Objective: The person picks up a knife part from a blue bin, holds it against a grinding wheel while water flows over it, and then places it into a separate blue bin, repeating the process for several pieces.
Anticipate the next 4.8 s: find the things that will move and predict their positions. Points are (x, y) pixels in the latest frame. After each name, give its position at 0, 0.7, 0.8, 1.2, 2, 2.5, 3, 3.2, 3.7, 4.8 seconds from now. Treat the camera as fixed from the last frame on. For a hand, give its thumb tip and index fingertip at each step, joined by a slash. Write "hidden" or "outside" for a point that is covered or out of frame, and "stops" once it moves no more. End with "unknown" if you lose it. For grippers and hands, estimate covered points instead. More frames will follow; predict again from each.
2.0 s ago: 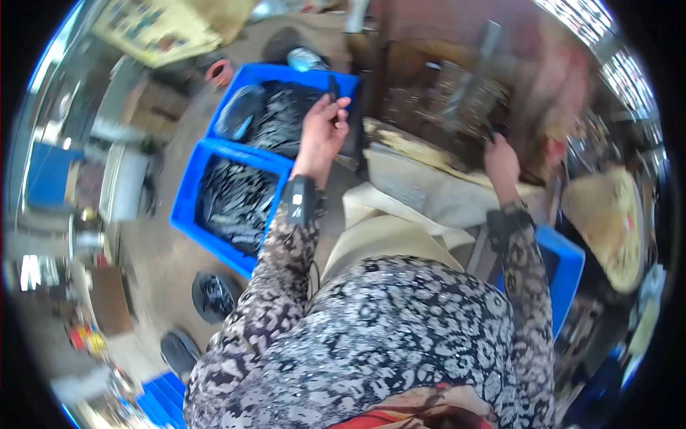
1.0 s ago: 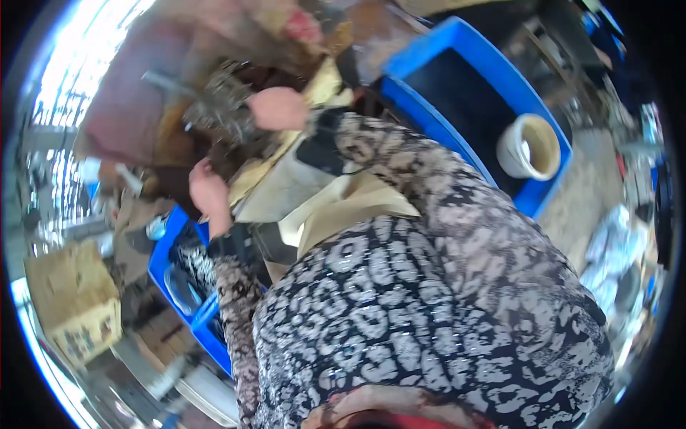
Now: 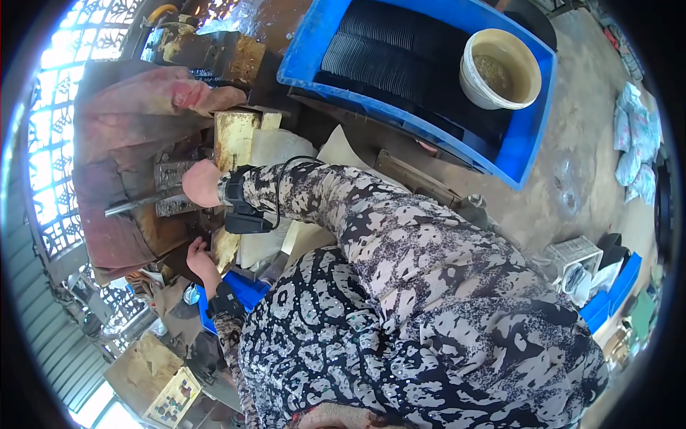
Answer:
bunch of dark knife parts: hidden hidden hidden hidden (206, 159) (209, 156) (209, 156) (209, 155) (209, 156) (186, 151)
left hand: (201, 250)/(199, 236) (205, 242)/(204, 234) (205, 242)/(203, 235) (203, 239)/(200, 231) (205, 234)/(201, 227) stops
right hand: (202, 194)/(202, 191) (207, 187)/(207, 182) (207, 186)/(206, 180) (211, 181)/(210, 175) (219, 156)/(219, 150) (222, 153)/(221, 146) (221, 153)/(222, 145) (220, 153)/(222, 145) (219, 155)/(221, 146) (192, 155)/(195, 142)

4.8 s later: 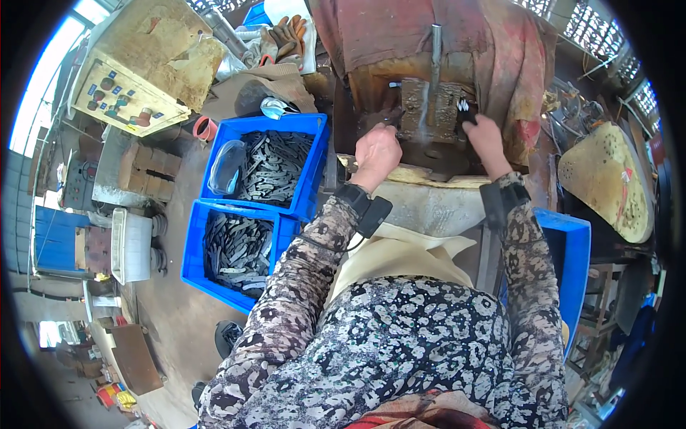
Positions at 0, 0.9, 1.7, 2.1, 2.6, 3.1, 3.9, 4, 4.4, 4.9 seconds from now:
bunch of dark knife parts: (465, 114) (429, 14) (427, 15) (428, 14) (427, 14) (428, 14) (441, 211) (440, 218) (473, 169) (464, 141)
single dark knife part: (396, 117) (400, 122) (399, 124) (400, 124) (399, 122) (398, 120) (402, 118) (402, 117) (403, 111) (431, 130)
hinged metal clamp plate with lever: (431, 109) (431, 108) (429, 109) (430, 109) (429, 109) (430, 108) (439, 143) (441, 147) stops
left hand: (391, 138)/(392, 138) (395, 141)/(395, 137) (394, 144)/(395, 140) (395, 143)/(396, 140) (393, 142)/(394, 139) (391, 140)/(395, 139) (396, 132)/(388, 131) (393, 136)/(388, 134) (391, 131)/(385, 132) (432, 147)/(423, 151)
right hand: (465, 123)/(471, 122) (426, 23)/(438, 26) (425, 24)/(437, 26) (426, 24)/(436, 26) (425, 23)/(435, 24) (426, 23)/(436, 26) (439, 215)/(441, 207) (438, 221)/(440, 213) (470, 174)/(460, 167) (457, 140)/(453, 134)

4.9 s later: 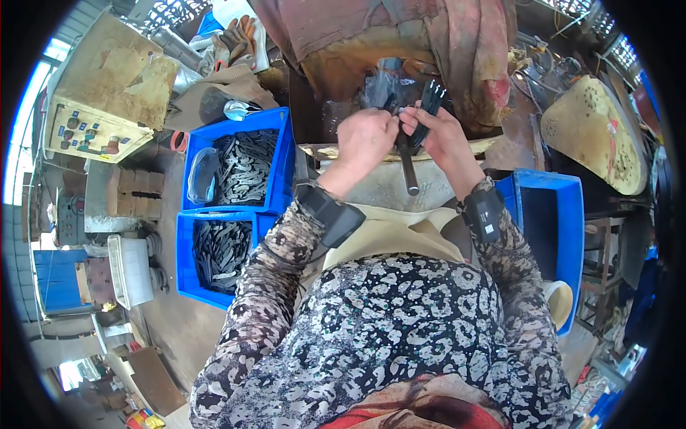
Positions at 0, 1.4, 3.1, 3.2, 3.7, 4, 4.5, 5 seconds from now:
bunch of dark knife parts: (428, 110) (420, 116) (385, 180) (380, 166) (388, 39) outside outside (415, 77)
hinged metal clamp plate with lever: (401, 127) (401, 127) (409, 119) (408, 112) (385, 97) (389, 88) (395, 84) (389, 81)
left hand: (393, 122)/(385, 127) (397, 115)/(403, 103) (331, 111)/(339, 94) (322, 113)/(324, 100) (347, 119)/(346, 119) (351, 121)/(349, 121) stops
right hand: (419, 110)/(415, 105) (408, 125)/(409, 130) (393, 193)/(392, 179) (387, 180)/(388, 164) (382, 45)/(388, 39) (378, 10)/(385, 10) (381, 5)/(388, 5) (416, 90)/(409, 83)

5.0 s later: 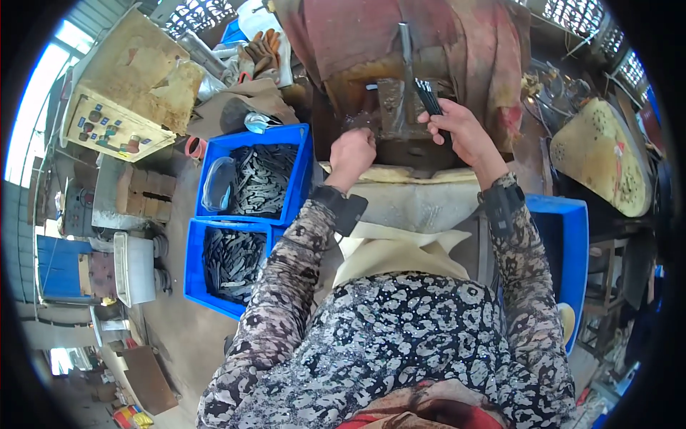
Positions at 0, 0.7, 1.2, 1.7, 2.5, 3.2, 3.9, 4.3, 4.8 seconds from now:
bunch of dark knife parts: (431, 103) (433, 130) (379, 117) (365, 116) (359, 114) (362, 116) (377, 120) (460, 147) (436, 135)
small stack of dark knife parts: hidden hidden (550, 215) (541, 323) (546, 289) (506, 305) hidden hidden hidden
left hand: (371, 139)/(368, 141) (422, 131)/(428, 125) (375, 111)/(373, 105) (362, 107)/(363, 102) (355, 104)/(360, 102) (359, 107)/(361, 103) (371, 111)/(379, 111) (454, 140)/(454, 126) (434, 157)/(440, 141)
right hand: (432, 115)/(426, 108) (438, 143)/(432, 130) (550, 228)/(551, 219) (552, 328)/(551, 328) (548, 309)/(550, 304) (504, 314)/(504, 307) (509, 301)/(511, 296) (511, 186)/(494, 181) (441, 150)/(431, 145)

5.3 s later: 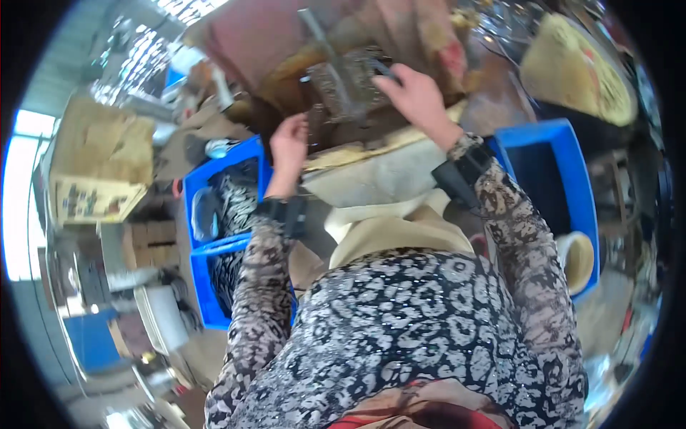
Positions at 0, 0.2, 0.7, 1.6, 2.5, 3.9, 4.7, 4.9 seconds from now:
bunch of dark knife parts: (386, 72) (397, 90) (402, 88) (406, 92) (390, 96) (405, 102) (397, 111) (398, 115)
left hand: (308, 123)/(308, 116) (323, 132)/(323, 126) (298, 123)/(303, 112) (359, 108)/(358, 111) (285, 104)/(289, 99) (197, 112)/(191, 111) (191, 101)/(193, 111) (195, 99)/(194, 109)
right hand: (380, 83)/(395, 86) (391, 93)/(407, 94) (398, 95)/(413, 96) (400, 98)/(417, 99) (394, 100)/(409, 101) (397, 107)/(412, 109) (399, 116)/(413, 117) (398, 120)/(411, 122)

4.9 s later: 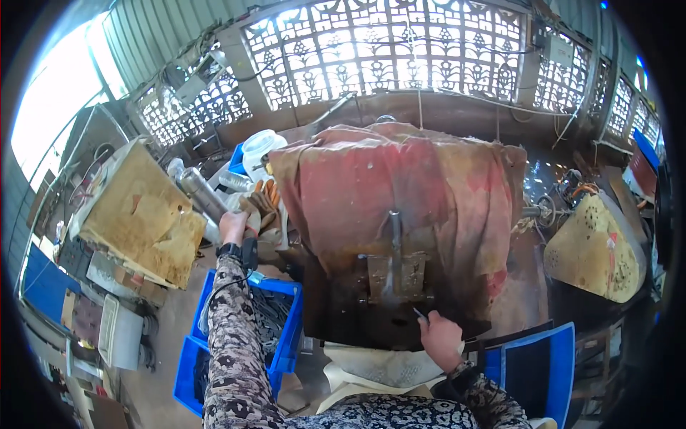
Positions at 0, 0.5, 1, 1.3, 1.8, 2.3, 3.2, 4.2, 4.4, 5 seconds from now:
bunch of dark knife parts: (421, 316) (414, 319) (427, 314) (429, 312) (434, 306) (444, 304) (443, 300) (431, 298) (425, 299) (411, 298)
left hand: (243, 211)/(237, 218) (231, 212)/(230, 213) (243, 217)/(243, 222) (249, 222)/(248, 225) (239, 212)/(242, 218) (260, 207)/(246, 204) (258, 218)/(237, 196) (283, 338)/(282, 325) (267, 360)/(255, 342) (254, 383)/(239, 368)
right hand: (420, 322)/(430, 325) (415, 325)/(425, 327) (423, 322)/(433, 324) (427, 319)/(438, 322) (429, 311)/(440, 314) (438, 310)/(449, 313) (439, 305)/(449, 309) (425, 305)/(436, 306) (421, 307)/(432, 307) (412, 309)/(420, 308)

